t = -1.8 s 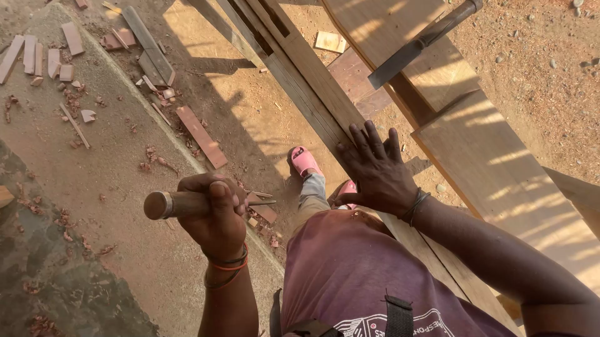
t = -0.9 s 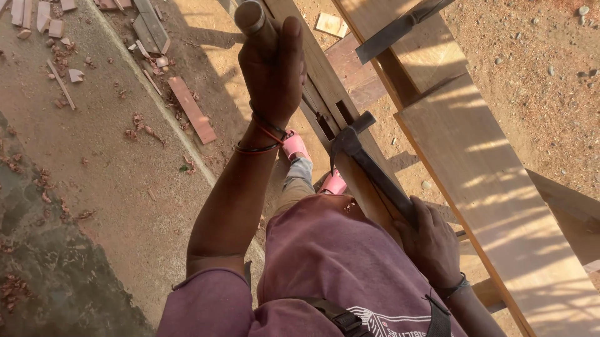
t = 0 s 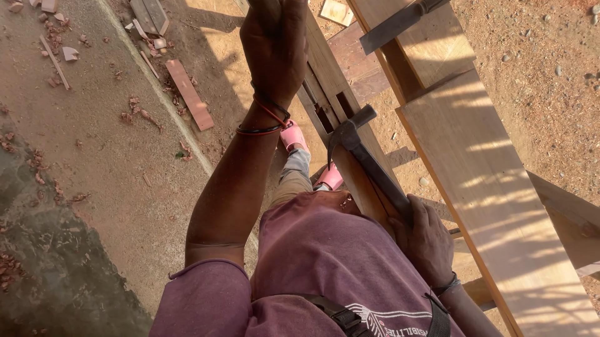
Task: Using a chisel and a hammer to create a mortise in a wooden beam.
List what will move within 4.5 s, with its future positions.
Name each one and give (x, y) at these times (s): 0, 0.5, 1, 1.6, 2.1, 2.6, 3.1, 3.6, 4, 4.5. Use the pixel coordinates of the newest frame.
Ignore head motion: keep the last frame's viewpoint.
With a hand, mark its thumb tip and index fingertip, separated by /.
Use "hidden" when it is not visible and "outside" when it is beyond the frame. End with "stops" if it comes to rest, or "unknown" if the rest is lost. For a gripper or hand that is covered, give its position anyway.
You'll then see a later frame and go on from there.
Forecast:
narrow chisel with wooden handle: (279, 33) (281, 32) (302, 40) (298, 33) (296, 41) (293, 49) (290, 57) (285, 63) hidden hidden
dark claw hammer: (377, 174) (377, 174) (380, 174) (440, 81) (396, 86) outside outside (397, 7) (390, 103) (400, 105)
left hand: outside/(299, 8) outside/(298, 16) (329, 23)/(319, 36) (329, 19)/(316, 27) (330, 45)/(333, 30) (327, 35)/(311, 58) (317, 39)/(311, 52) (314, 46)/(307, 53) (317, 63)/(314, 53) (314, 61)/(310, 52)
right hand: (392, 221)/(413, 196) (392, 220)/(412, 197) (397, 216)/(410, 196) (462, 162)/(494, 151) (480, 137)/(498, 132) (516, 101)/(571, 84) (564, 96)/outside (501, 108)/(515, 106) (466, 135)/(473, 119) (472, 131)/(483, 124)

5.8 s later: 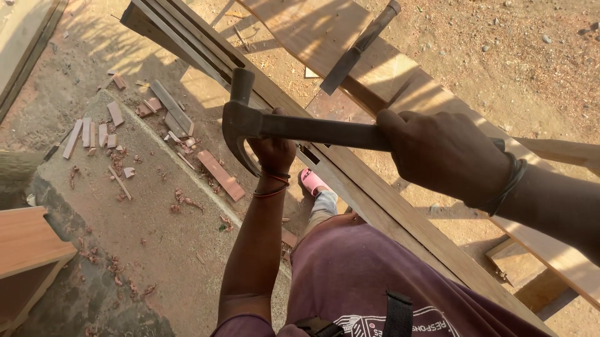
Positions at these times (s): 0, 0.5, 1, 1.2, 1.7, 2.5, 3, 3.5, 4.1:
narrow chisel with wooden handle: hidden hidden hidden hidden (280, 162) (253, 130) (242, 126) (240, 122) (238, 120)
dark claw hammer: (330, 132) (330, 131) (326, 124) (339, 127) (448, 169) (404, 221) (403, 221) stops
left hand: (279, 111)/(279, 121) (281, 115)/(282, 117) (278, 113)/(282, 121) (279, 113)/(276, 103) (299, 144)/(293, 146) (268, 114)/(267, 118) (257, 108)/(256, 114) (252, 105)/(253, 112) (250, 102)/(251, 111)
right hand: (392, 137)/(398, 138) (389, 137)/(395, 133) (388, 134)/(393, 134) (392, 143)/(401, 144) (448, 206)/(465, 201) (424, 245)/(445, 240) (424, 246)/(445, 242) (423, 245)/(444, 240) (421, 244)/(442, 236)

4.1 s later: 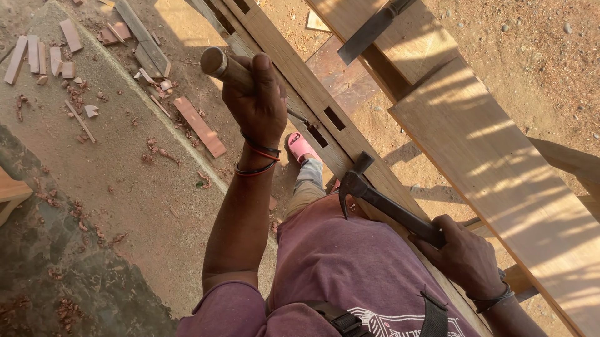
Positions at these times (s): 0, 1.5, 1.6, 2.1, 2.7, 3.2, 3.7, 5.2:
narrow chisel with wooden handle: (244, 81) hidden (277, 92) hidden hidden hidden hidden (245, 66)
dark claw hammer: (397, 213) (353, 125) (340, 93) (343, 139) (349, 134) (347, 141) (347, 139) (395, 183)
left hand: (264, 59)/(262, 70) (301, 82)/(305, 87) (303, 76)/(300, 71) (306, 92)/(298, 93) (312, 93)/(309, 88) (310, 88)/(303, 95) (311, 93)/(296, 88) (264, 44)/(266, 63)
right hand: (415, 240)/(437, 234) (400, 186)/(402, 109) (409, 191)/(432, 96) (394, 200)/(382, 136) (399, 199)/(387, 140) (395, 199)/(382, 147) (392, 195)/(379, 147) (408, 222)/(408, 190)

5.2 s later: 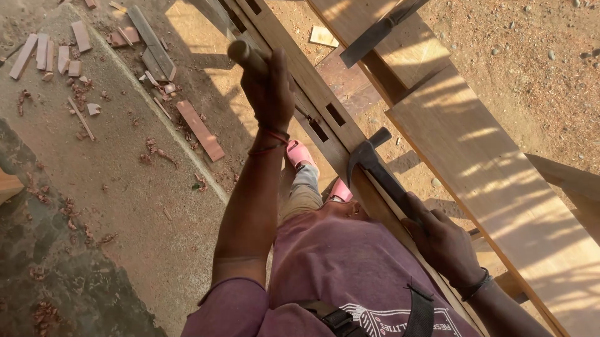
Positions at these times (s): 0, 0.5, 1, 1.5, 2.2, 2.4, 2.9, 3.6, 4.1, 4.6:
narrow chisel with wooden handle: (262, 72) (265, 71) (257, 70) (272, 60) (273, 107) (260, 151) (321, 183) (348, 199) (340, 200) (338, 195)
dark claw hammer: (396, 192) (392, 195) (389, 193) (389, 191) (387, 194) (385, 189) (399, 188) (434, 295) (356, 303) (346, 291)
left hand: (280, 53)/(281, 71) (238, 34)/(261, 54) (263, 59)/(271, 70) (270, 40)/(279, 61) (291, 103)/(282, 99) (283, 147)/(275, 142) (337, 193)/(334, 184) (362, 215)/(362, 211) (351, 217)/(354, 212) (348, 218)/(352, 207)
right hand: (408, 230)/(408, 199) (407, 230)/(410, 199) (405, 229)/(407, 199) (403, 227)/(407, 197) (399, 223)/(406, 195) (397, 222)/(404, 192) (404, 218)/(414, 203) (394, 295)/(400, 297) (326, 296)/(332, 302) (315, 285)/(322, 288)

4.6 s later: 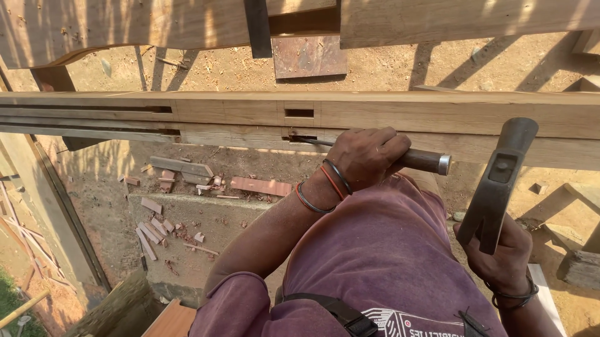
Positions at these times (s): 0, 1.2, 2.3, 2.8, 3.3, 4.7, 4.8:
narrow chisel with wooden handle: (380, 153) (379, 153) (378, 157) (377, 160) (380, 162) (381, 166) (395, 175)
dark claw hammer: (495, 204) (481, 202) (454, 197) (485, 214) (452, 205) (511, 211) (506, 208)
left hand: (410, 159)/(401, 147) (407, 160)/(402, 149) (407, 162)/(402, 150) (406, 165)/(397, 158) (406, 167)/(399, 159) (430, 191)/(401, 165) (432, 197)/(412, 174)
right hand: (458, 227)/(469, 223) (448, 225)/(457, 224) (435, 209)/(439, 219) (433, 211)/(438, 227) (432, 210)/(440, 216) (464, 210)/(464, 221) (460, 210)/(464, 219)

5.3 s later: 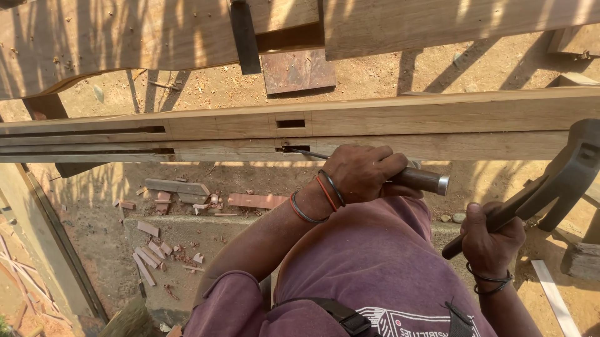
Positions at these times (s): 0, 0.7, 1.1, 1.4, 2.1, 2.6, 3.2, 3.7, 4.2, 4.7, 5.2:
narrow chisel with wooden handle: (375, 168) (361, 165) (361, 165) (360, 165) (360, 163) (360, 163) (364, 160) (363, 159) (363, 162) (358, 160) (359, 157)
dark claw hammer: (520, 205) (495, 205) (495, 201) (494, 200) (484, 200) (449, 214) (487, 223) (521, 225) (509, 226) (427, 192) (434, 183)
left hand: (406, 181)/(400, 165) (396, 192)/(379, 161) (395, 189)/(378, 161) (395, 187)/(376, 161) (394, 188)/(372, 163) (392, 187)/(371, 162) (400, 186)/(379, 159) (400, 184)/(379, 158) (395, 184)/(376, 159) (393, 183)/(374, 159) (398, 179)/(376, 155)
right hand: (473, 204)/(475, 217) (452, 209)/(458, 216) (451, 208)/(459, 212) (452, 206)/(461, 211) (442, 210)/(450, 218) (420, 220)/(434, 227) (431, 211)/(434, 228) (458, 209)/(461, 214) (446, 210)/(445, 227) (416, 210)/(429, 209) (420, 201)/(436, 205)

